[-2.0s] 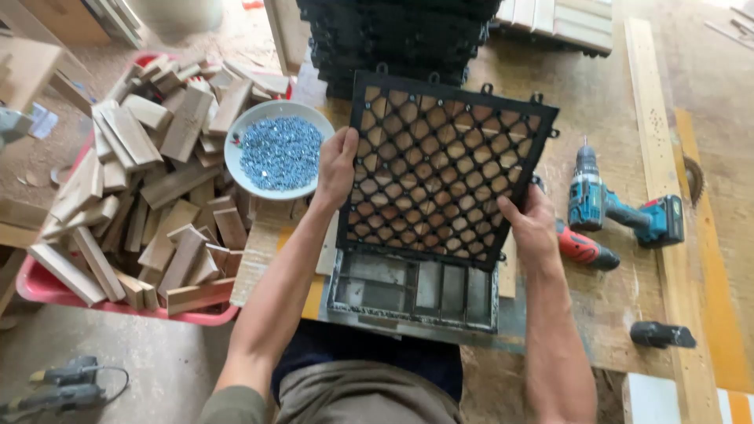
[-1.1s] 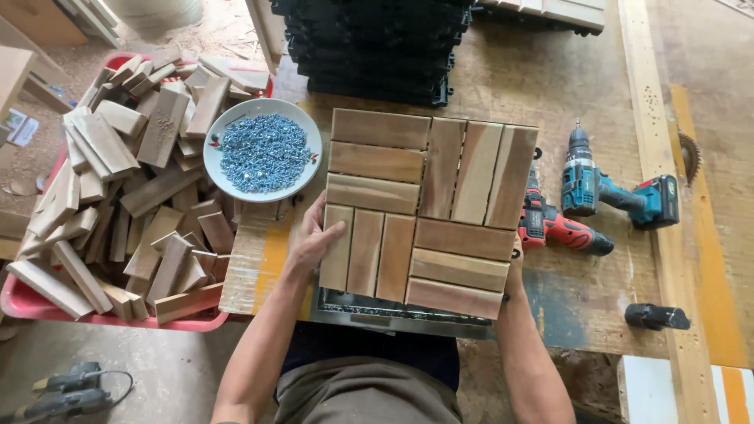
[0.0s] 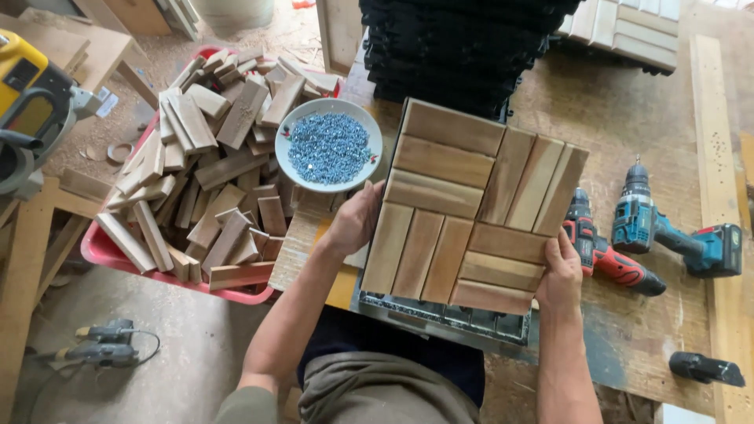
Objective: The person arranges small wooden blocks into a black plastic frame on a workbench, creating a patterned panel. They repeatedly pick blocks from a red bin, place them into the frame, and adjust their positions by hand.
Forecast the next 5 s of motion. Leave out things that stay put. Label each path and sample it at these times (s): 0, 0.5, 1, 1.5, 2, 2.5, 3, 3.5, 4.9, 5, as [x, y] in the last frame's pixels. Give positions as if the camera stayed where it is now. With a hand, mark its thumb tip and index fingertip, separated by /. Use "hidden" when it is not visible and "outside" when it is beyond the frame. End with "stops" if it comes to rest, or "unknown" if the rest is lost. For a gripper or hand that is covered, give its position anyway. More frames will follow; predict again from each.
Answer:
assembled wooden deck tile: [469, 212] [452, 204] [455, 206] [464, 211] [461, 220] [455, 237] [461, 238] [522, 202] [621, 5] [619, 16]
left hand: [372, 178]/[405, 173] [370, 160]/[381, 174] [360, 167]/[383, 179] [384, 172]/[396, 186] [417, 193]/[409, 183] [401, 205]/[399, 209] [402, 213]/[400, 212] [463, 195]/[450, 162] [566, 38]/[538, 25] [564, 52]/[545, 26]
right hand: [551, 238]/[554, 217] [551, 231]/[553, 204] [550, 253]/[562, 218] [537, 246]/[556, 212] [527, 263]/[545, 225] [549, 318]/[524, 270] [550, 340]/[533, 291] [556, 287]/[565, 268] [654, 55]/[672, 90] [637, 63]/[660, 68]

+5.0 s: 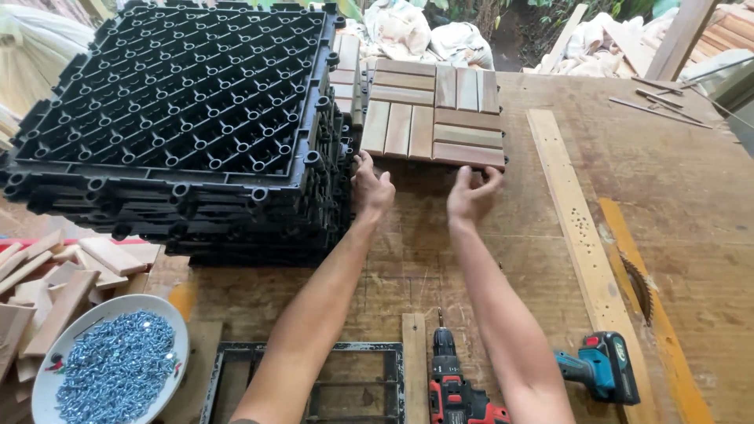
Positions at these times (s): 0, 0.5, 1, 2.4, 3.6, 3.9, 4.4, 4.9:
two-tone tan wooden block: hidden hidden hidden outside outside outside outside [222, 396]
left hand: [388, 174]/[362, 151] [416, 249]/[387, 215] outside outside outside outside outside/[124, 419] outside
right hand: [466, 168]/[490, 168] [421, 223]/[447, 190] [245, 420]/[242, 372] outside outside outside outside outside/[228, 384]

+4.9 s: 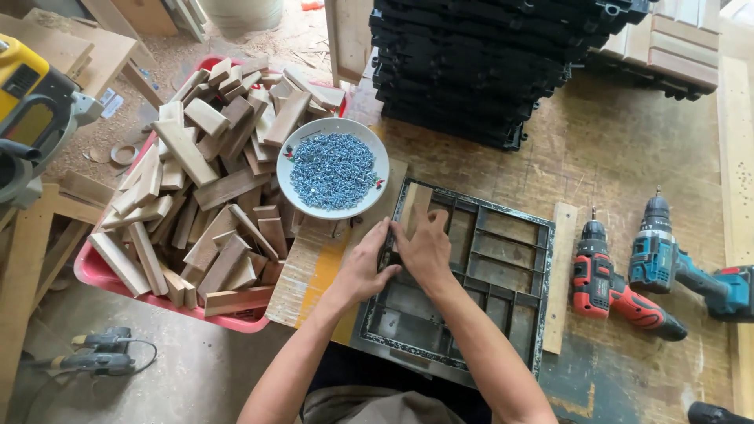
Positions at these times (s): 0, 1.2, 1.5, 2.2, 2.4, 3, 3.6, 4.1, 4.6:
two-tone tan wooden block: [413, 210] [412, 219] [412, 220] [411, 222] [409, 221] [409, 220] [431, 216] [405, 231] [410, 238]
left hand: [399, 269]/[389, 220] [410, 260]/[399, 226] [406, 260]/[398, 226] [404, 260]/[402, 227] [403, 263]/[401, 230] [397, 261]/[389, 223] [397, 268]/[385, 228] [407, 242]/[404, 218] [394, 234]/[407, 232]
right hand: [393, 222]/[415, 204] [402, 228]/[423, 187] [406, 221]/[424, 186] [406, 224]/[415, 192] [402, 257]/[408, 198] [404, 265]/[411, 206] [432, 279]/[437, 197] [394, 294]/[410, 201] [429, 225]/[432, 190]

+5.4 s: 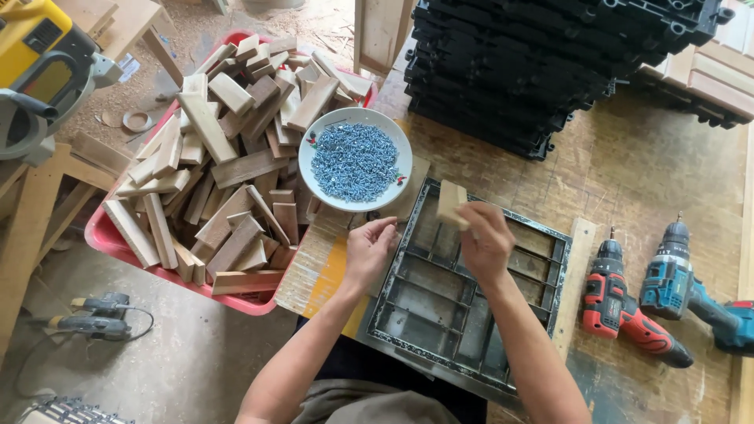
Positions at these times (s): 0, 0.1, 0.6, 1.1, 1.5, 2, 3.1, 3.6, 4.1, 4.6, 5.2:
two-tone tan wooden block: [451, 206] [431, 220] [427, 224] [430, 221] [429, 221] [422, 230] hidden [439, 201] stops
reddish-brown wooden block: [312, 104] [312, 104] [312, 104] [312, 104] [312, 104] [312, 104] [314, 85] [332, 172] [455, 251] [446, 268] [506, 260]
pale yellowish wooden block: [207, 127] [207, 127] [207, 127] [207, 127] [207, 127] [207, 127] [209, 116] [296, 173] [427, 240] [432, 255] [435, 244]
left hand: [395, 227]/[397, 218] [409, 244]/[398, 220] [419, 258]/[411, 228] [416, 252]/[413, 232] [415, 253]/[410, 228] [409, 255]/[401, 223] [231, 143]/[210, 129] [339, 199]/[318, 180] [450, 281]/[437, 253] [458, 295]/[439, 272] [461, 275]/[433, 266]
right hand: [459, 219]/[455, 209] [431, 241]/[429, 233] [422, 219]/[442, 194] [419, 233]/[429, 200] [421, 227]/[438, 192] [415, 218]/[429, 187] [297, 100]/[319, 69] [335, 167]/[330, 153] [453, 240]/[471, 209] [486, 237]/[475, 222] [499, 269]/[517, 230]

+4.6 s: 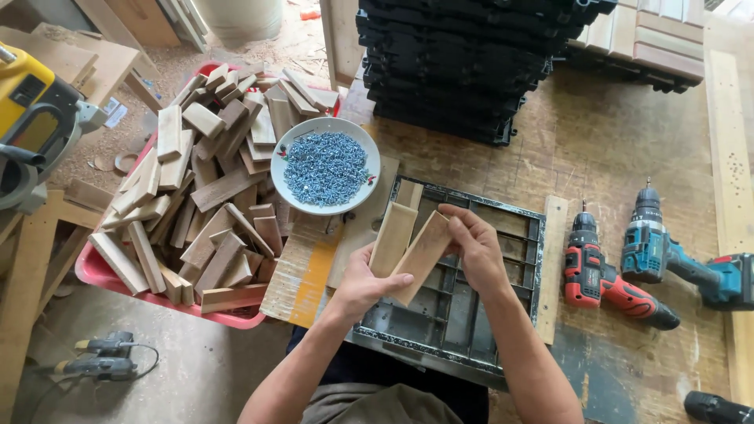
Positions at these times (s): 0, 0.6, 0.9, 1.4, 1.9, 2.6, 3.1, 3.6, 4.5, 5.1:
reddish-brown wooden block: [421, 257] [473, 240] [501, 217] [503, 218] [502, 217] [502, 218] [510, 219] [504, 219] [499, 227] [398, 320]
pale yellowish wooden block: [392, 240] [403, 233] [412, 214] [456, 193] [453, 199] [453, 202] [453, 202] [453, 203] [439, 196] [373, 228]
left hand: [425, 276]/[407, 258] [432, 261]/[407, 256] [423, 238]/[403, 231] [454, 204]/[443, 187] [449, 210]/[442, 188] [449, 217]/[443, 190] [446, 217]/[442, 189] [447, 220]/[442, 190] [437, 206]/[429, 182] [380, 246]/[371, 226]
right hand: [454, 221]/[443, 209] [467, 250]/[480, 210] [491, 228]/[486, 211] [495, 229]/[489, 211] [498, 229]/[491, 212] [497, 229]/[491, 214] [542, 208]/[539, 192] [517, 237]/[515, 214] [511, 256]/[514, 222] [411, 340]/[411, 311]

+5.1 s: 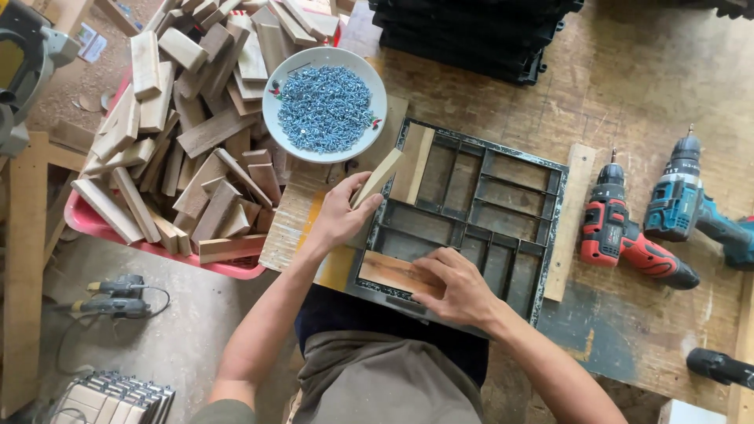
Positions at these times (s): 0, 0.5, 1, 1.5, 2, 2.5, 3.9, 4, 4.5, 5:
pale yellowish wooden block: [376, 178] [379, 178] [379, 182] [388, 185] [390, 186] [385, 212] [421, 223] [422, 221] [416, 247] [415, 250]
left hand: [384, 197]/[374, 175] [384, 195]/[375, 175] [383, 199]/[374, 176] [389, 200]/[379, 177] [390, 201]/[380, 180] [376, 262]/[376, 193] [388, 243]/[384, 200] [388, 238]/[389, 192] [377, 248]/[391, 225] [377, 254]/[385, 226]
right hand: [413, 295]/[414, 265] [416, 286]/[417, 260] [428, 283]/[403, 249] [402, 297]/[394, 274] [408, 294]/[399, 273] [443, 288]/[438, 277] [434, 248]/[447, 208] [438, 246]/[447, 209] [435, 265]/[430, 242] [434, 270]/[428, 252]

